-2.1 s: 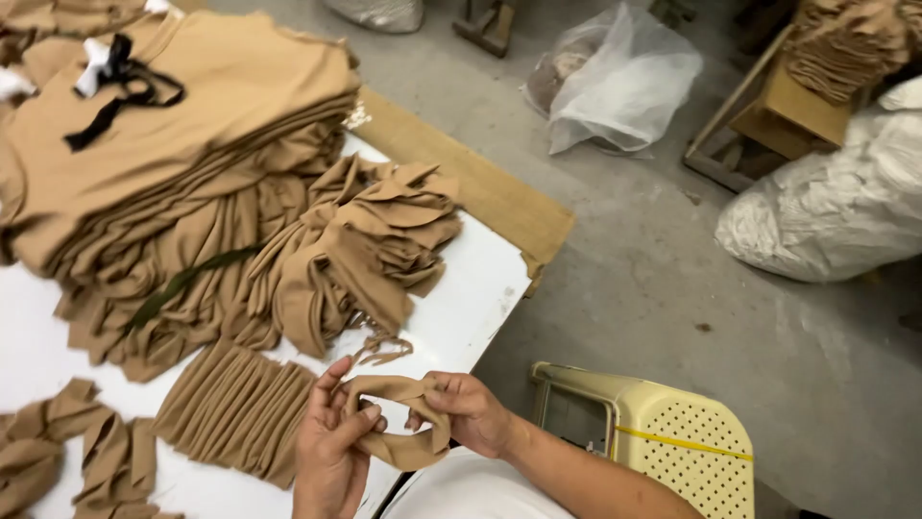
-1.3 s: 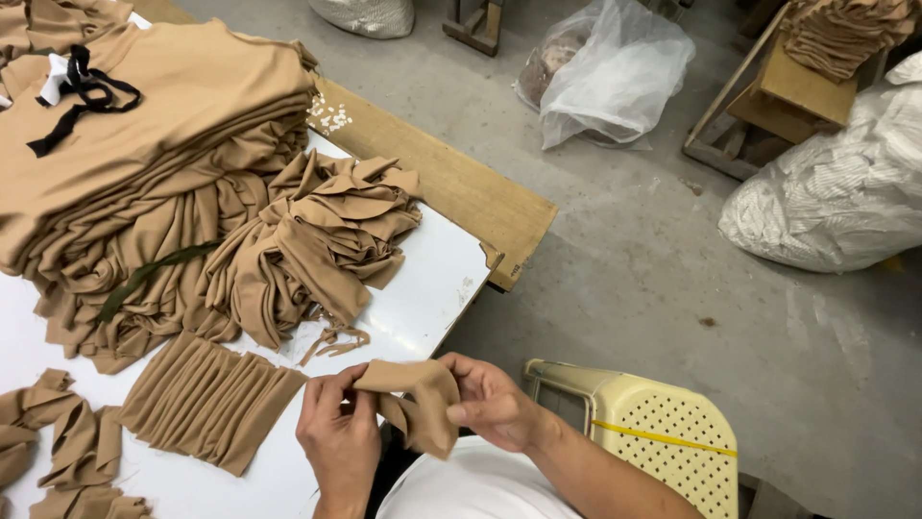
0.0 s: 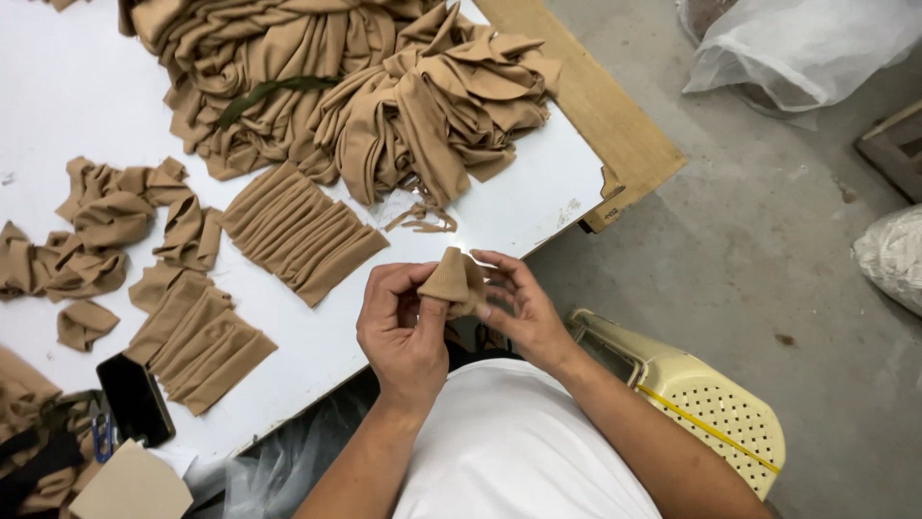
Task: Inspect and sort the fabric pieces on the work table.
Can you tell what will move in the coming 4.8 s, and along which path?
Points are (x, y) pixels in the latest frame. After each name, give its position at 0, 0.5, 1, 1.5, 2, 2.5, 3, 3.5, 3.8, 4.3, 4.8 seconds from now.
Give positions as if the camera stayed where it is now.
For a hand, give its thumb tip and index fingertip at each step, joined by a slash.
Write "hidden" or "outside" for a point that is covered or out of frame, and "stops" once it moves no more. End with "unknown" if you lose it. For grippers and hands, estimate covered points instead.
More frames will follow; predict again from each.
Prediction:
tan fabric band: (454, 283) (442, 275) (442, 285) (443, 284) (478, 320) (470, 356) (487, 298) (461, 286) (449, 289) (433, 308) (381, 318)
left hand: (434, 279)/(431, 269) (375, 279)/(370, 275) (376, 283)/(368, 280) (379, 294)/(373, 291) (413, 323)/(428, 336) (405, 359)/(407, 370) (401, 305)/(403, 323) (392, 285)/(399, 301) (390, 294)/(396, 287) (373, 309)/(385, 314) (344, 335)/(335, 331)
right hand: (472, 310)/(481, 250) (520, 268)/(494, 262) (514, 297)/(503, 263) (503, 264)/(509, 256) (543, 309)/(516, 315) (538, 340)/(533, 358) (569, 252)/(561, 279) (521, 258)/(507, 257) (503, 283)/(490, 281) (487, 265)/(482, 279) (419, 305)/(423, 294)

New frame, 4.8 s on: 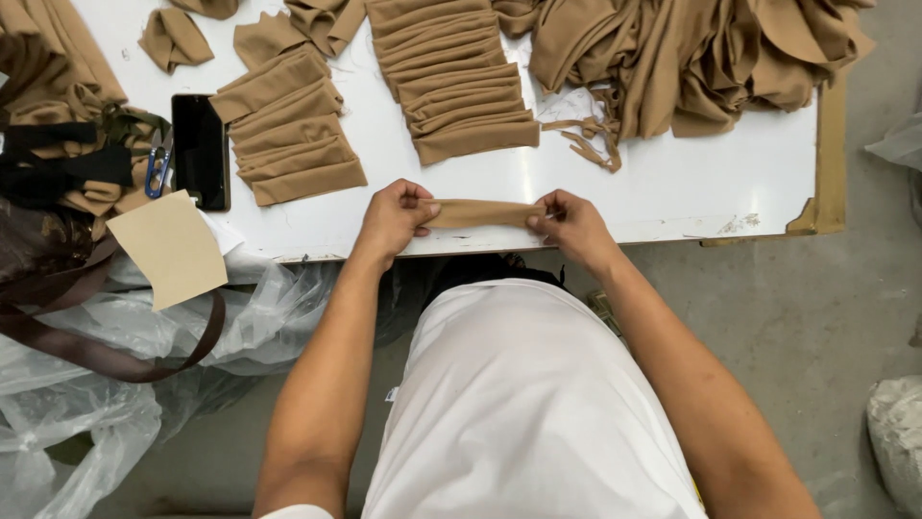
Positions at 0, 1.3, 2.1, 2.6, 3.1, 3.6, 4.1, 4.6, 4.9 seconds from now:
tan fabric band: (483, 213) (484, 178) (480, 167) (324, 197) (324, 196) (323, 182) (303, 190) stops
left hand: (440, 209)/(430, 200) (431, 179)/(432, 170) (429, 174)/(417, 164) (265, 197)/(252, 193) (275, 206)/(263, 197) (319, 142)/(275, 109) (315, 120)/(295, 81) (303, 187)/(261, 170) (244, 191)/(223, 182)
right hand: (527, 224)/(534, 213) (536, 175)/(539, 167) (528, 163)/(540, 142) (370, 189)/(372, 166) (366, 188)/(369, 161) (389, 186)/(381, 159) (512, 167)/(519, 148) (502, 169)/(510, 129) (500, 162)/(514, 125)

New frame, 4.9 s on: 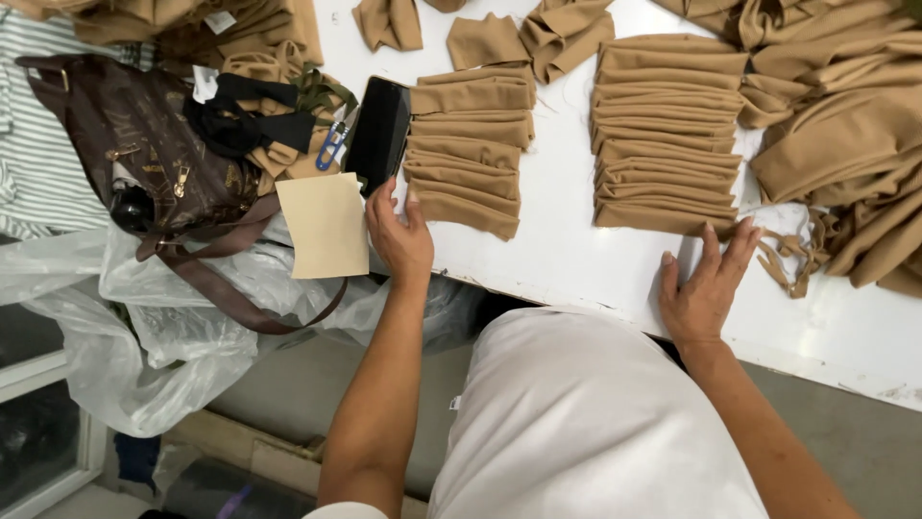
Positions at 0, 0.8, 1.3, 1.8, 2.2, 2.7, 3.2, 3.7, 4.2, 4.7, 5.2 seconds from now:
tan fabric band: (468, 216) (468, 216) (468, 216) (468, 216) (468, 216) (468, 216) (468, 216) (468, 216) (468, 216) (455, 209) (452, 235)
tan fabric band: (486, 40) (486, 40) (486, 40) (486, 40) (469, 49) (458, 41) (467, 34) outside (607, 293) (637, 298) (656, 352)
tan fabric band: (566, 36) (566, 36) (566, 36) (566, 36) (578, 32) outside stops
left hand: (409, 197)/(392, 182) (424, 206)/(399, 187) (645, 198)/(658, 160) (655, 176)/(642, 157) outside outside (412, 32)/(422, 4) outside (601, 285)/(583, 275) (411, 196)/(398, 201) (401, 210)/(393, 224)
right hand: (674, 253)/(708, 226) (672, 258)/(714, 218) (648, 219)/(684, 173) (641, 219)/(676, 176) (658, 220)/(687, 183) (667, 223)/(684, 196) (674, 223)/(688, 197) (701, 231)/(749, 197) (637, 323)/(626, 295) (667, 341)/(667, 327) (684, 399)/(678, 385)

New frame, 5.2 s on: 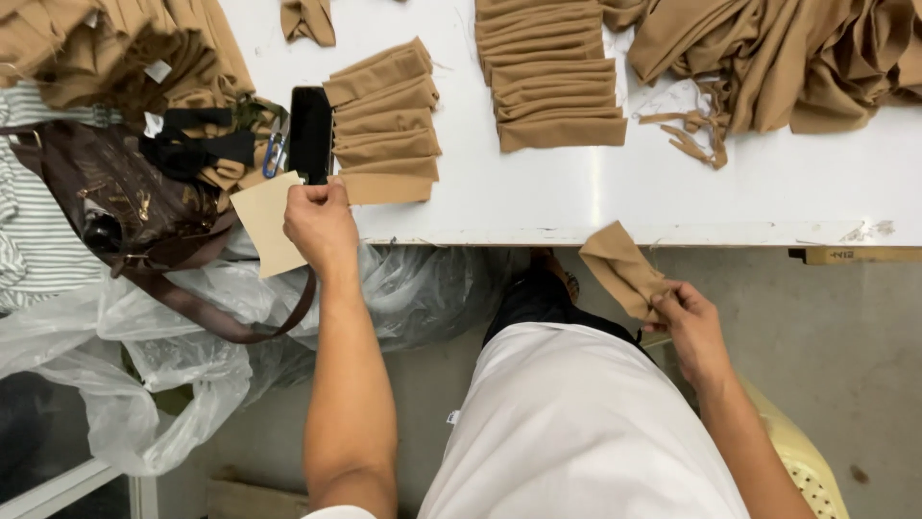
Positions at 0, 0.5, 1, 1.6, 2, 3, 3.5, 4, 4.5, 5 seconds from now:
tan fabric band: (380, 189) (583, 149) (564, 151) stops
tan fabric band: (625, 270) (650, 308) (655, 326) (634, 322) (621, 281) (547, 210) (596, 191) (590, 194) (633, 196) (689, 207)
left hand: (332, 181)/(328, 194) (518, 137)/(509, 122) (510, 143)/(504, 137) (513, 195)/(507, 179) (587, 263)/(587, 255) (544, 219)/(541, 212) (589, 240)/(590, 221) (565, 215)/(569, 208) (656, 210)/(628, 218) (627, 196)/(623, 206)
right hand: (656, 297)/(650, 289) (663, 315)/(658, 303) (676, 331)/(670, 321) (645, 320)/(642, 319) (668, 282)/(665, 262) (573, 225)/(579, 187) (596, 221)/(598, 221) (603, 215)/(614, 203) (678, 201)/(665, 190) (796, 229)/(784, 221)

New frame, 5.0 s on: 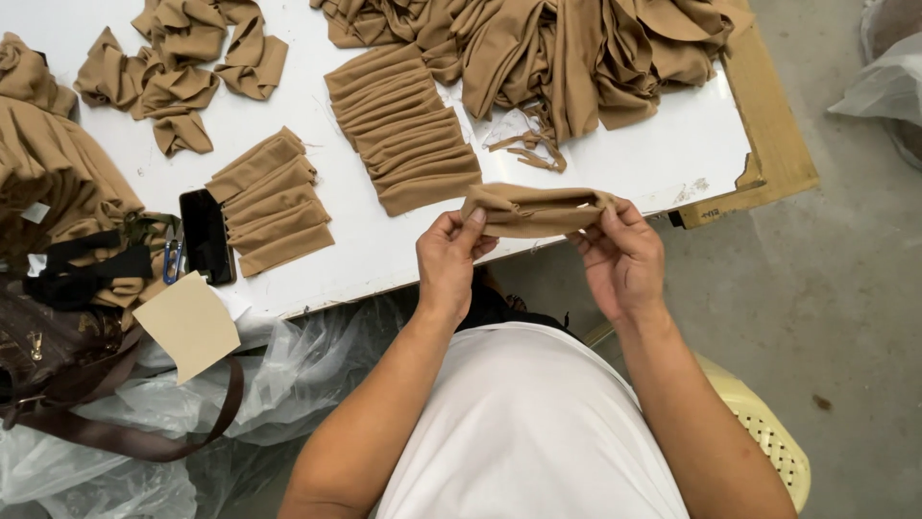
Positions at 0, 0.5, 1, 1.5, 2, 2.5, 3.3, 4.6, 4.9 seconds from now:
tan fabric band: (539, 211) (565, 231) (577, 244) (593, 265) (508, 274) (478, 233) (444, 187) (295, 256) (293, 249)
black smartphone: (207, 236) (207, 236) (207, 236) (207, 236) (207, 236) (207, 236) (207, 236) (207, 236) (210, 217)
left hand: (479, 214)/(482, 224) (476, 225)/(482, 230) (506, 231)/(510, 233) (572, 255)/(541, 232) (464, 216)/(467, 202) (430, 185)/(430, 178) (395, 213)/(394, 226) (263, 267)/(250, 269) (244, 237)/(206, 232)
right hand: (608, 206)/(598, 202) (651, 216)/(632, 241) (638, 234)/(615, 205) (632, 249)/(627, 262) (557, 340)/(546, 340) (539, 291)/(525, 296) (512, 153)/(513, 155) (333, 245)/(352, 228) (335, 245)/(349, 226)

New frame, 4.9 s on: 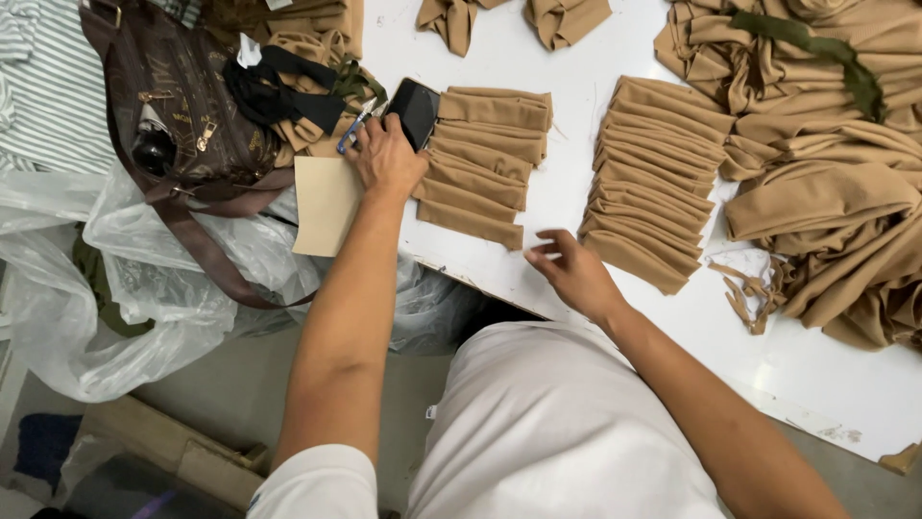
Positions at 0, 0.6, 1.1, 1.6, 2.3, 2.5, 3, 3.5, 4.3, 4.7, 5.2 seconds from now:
tan fabric band: outside outside outside outside outside outside (650, 202) (717, 362) (824, 476) outside outside
left hand: (422, 153)/(394, 123) (420, 141)/(377, 118) (513, 191)/(505, 172) (551, 199)/(536, 166) outside outside (660, 159)/(646, 181) (691, 340)/(697, 299) (799, 437)/(809, 412) (772, 511)/(778, 485) (813, 513)/(825, 485)
right hand: (528, 253)/(541, 237) (621, 309)/(619, 296) (663, 321)/(657, 313) (670, 321)/(663, 311) (682, 334)/(667, 325) (676, 332)/(665, 321) (762, 267)/(736, 224) (807, 343)/(769, 361) (907, 516)/(882, 515) outside outside

